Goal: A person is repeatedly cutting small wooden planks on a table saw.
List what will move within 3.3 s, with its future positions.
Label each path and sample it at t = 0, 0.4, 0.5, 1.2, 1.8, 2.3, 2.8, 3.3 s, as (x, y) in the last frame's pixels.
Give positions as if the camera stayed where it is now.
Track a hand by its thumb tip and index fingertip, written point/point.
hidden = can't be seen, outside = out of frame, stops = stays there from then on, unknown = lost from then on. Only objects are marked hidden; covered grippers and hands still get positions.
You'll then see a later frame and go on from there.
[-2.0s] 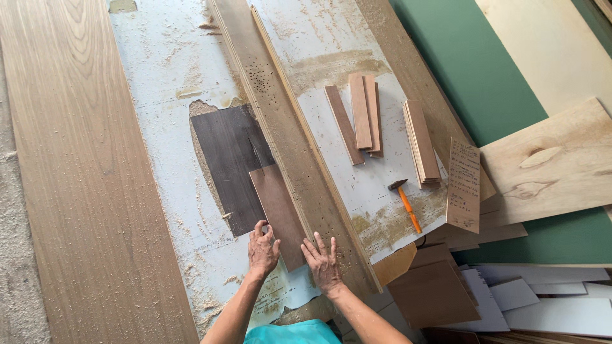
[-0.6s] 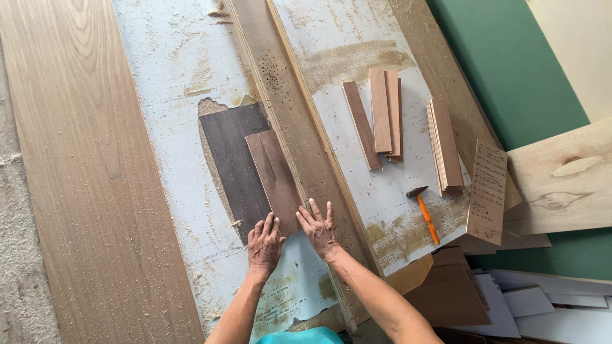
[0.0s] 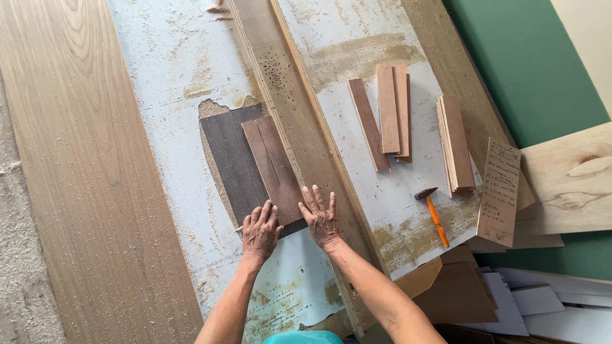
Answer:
reddish-brown wooden plank: (273, 170) (269, 158) (268, 156) (263, 140) (260, 130) (261, 109) (245, 70) (266, 80)
narrow brown wooden strip: hidden hidden hidden hidden hidden (220, 130) (210, 177) (209, 175)
left hand: (283, 232)/(276, 213) (279, 217)/(272, 200) (279, 215)/(271, 196) (273, 199)/(266, 180) (268, 189)/(260, 168) (238, 189)/(236, 175) (245, 225)/(224, 220) (232, 221)/(212, 208)
right hand: (310, 219)/(301, 208) (307, 208)/(297, 197) (306, 206)/(296, 194) (299, 191)/(290, 180) (294, 180)/(287, 170) (287, 160)/(280, 152) (262, 119)/(266, 116) (299, 103)/(295, 109)

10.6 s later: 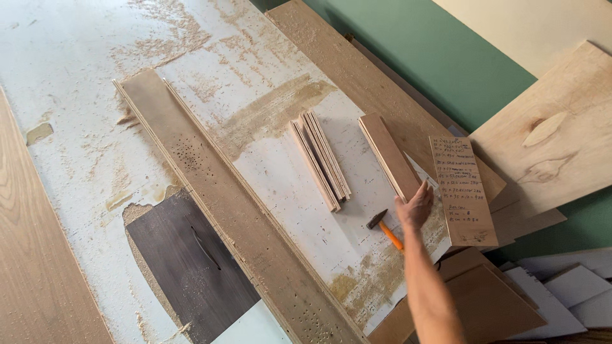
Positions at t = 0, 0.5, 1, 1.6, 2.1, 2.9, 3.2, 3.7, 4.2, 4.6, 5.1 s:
small brown wooden plank: (390, 158) (406, 172) (270, 324) outside outside outside outside (239, 337) (226, 316) (215, 299) (201, 280)
right hand: (396, 204)/(422, 187) (407, 223)/(410, 214) outside outside outside outside outside outside/(287, 343) (297, 340)/(280, 323) (283, 328)/(268, 309) (271, 306)/(256, 289)

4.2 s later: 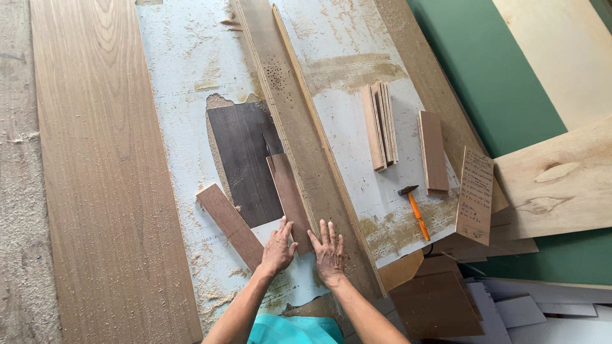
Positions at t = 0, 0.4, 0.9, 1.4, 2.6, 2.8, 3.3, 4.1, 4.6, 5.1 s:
small brown wooden plank: (290, 203) (284, 187) (277, 169) (271, 147) (263, 113) (259, 103) (245, 65) (184, 102) (178, 125) (179, 124)
thin wooden offcut strip: hidden hidden hidden hidden (257, 128) (257, 128) (257, 128) (184, 155) (178, 191) (165, 214)
left hand: (297, 249)/(294, 227) (296, 257)/(291, 234) (288, 238)/(280, 216) (229, 234)/(209, 219) (230, 238)/(211, 223) (230, 239)/(211, 223) (232, 238)/(211, 224) (229, 238)/(205, 223) (234, 245)/(192, 226) (212, 238)/(187, 227)
right hand: (319, 253)/(310, 235) (310, 240)/(304, 221) (305, 221)/(298, 203) (299, 192)/(292, 179) (294, 164)/(281, 148) (285, 155)/(277, 138) (264, 113)/(260, 106) (198, 168)/(198, 159) (165, 193)/(182, 193) (190, 190)/(180, 167)

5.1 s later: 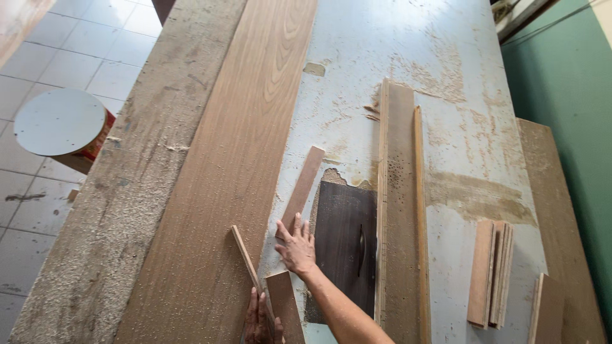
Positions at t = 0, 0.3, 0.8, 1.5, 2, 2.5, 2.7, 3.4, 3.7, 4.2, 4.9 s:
small brown wooden plank: (300, 191) (299, 220) (300, 325) outside outside (454, 332) (480, 301) (476, 288) stops
small brown wooden plank: (286, 311) (286, 311) (286, 311) (286, 311) (278, 313) (274, 315) (272, 314) (300, 330) outside (349, 339) (351, 328)
thin wooden offcut strip: (252, 275) (247, 277) (153, 338) hidden hidden hidden hidden hidden hidden hidden hidden
left hand: (279, 319)/(263, 296) (272, 320)/(265, 296) outside outside outside outside outside outside outside outside outside
right hand: (277, 250)/(279, 225) (294, 274)/(297, 258) outside outside outside outside outside outside outside outside outside

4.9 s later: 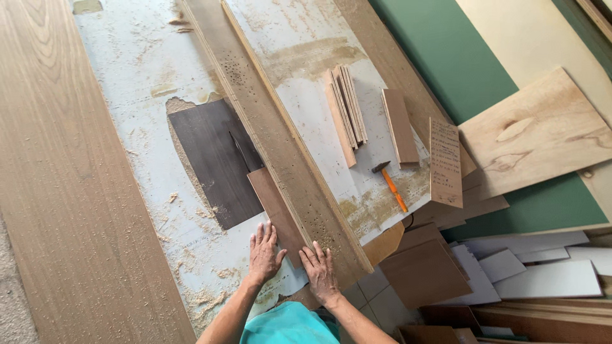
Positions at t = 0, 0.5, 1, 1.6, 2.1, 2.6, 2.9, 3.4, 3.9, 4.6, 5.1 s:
small brown wooden plank: (278, 217) (282, 227) (279, 232) (281, 225) (274, 214) (265, 195) (260, 187) (255, 178) (247, 161) (236, 135) (231, 121)
left hand: (289, 253)/(276, 227) (294, 257)/(283, 235) (280, 259)/(267, 243) (288, 255)/(278, 233) (282, 241)/(271, 222) (279, 240)/(269, 220) (282, 243)/(271, 222) (277, 235)/(267, 217) (225, 241)/(210, 223) stops
right hand: (313, 271)/(300, 254) (297, 286)/(302, 256) (312, 282)/(315, 265) (320, 280)/(308, 263) (306, 257)/(294, 244) (295, 239)/(285, 226) (288, 231)/(281, 217) (292, 224)/(281, 212) (282, 200)/(271, 192) (272, 176)/(260, 169) (264, 161)/(253, 155)

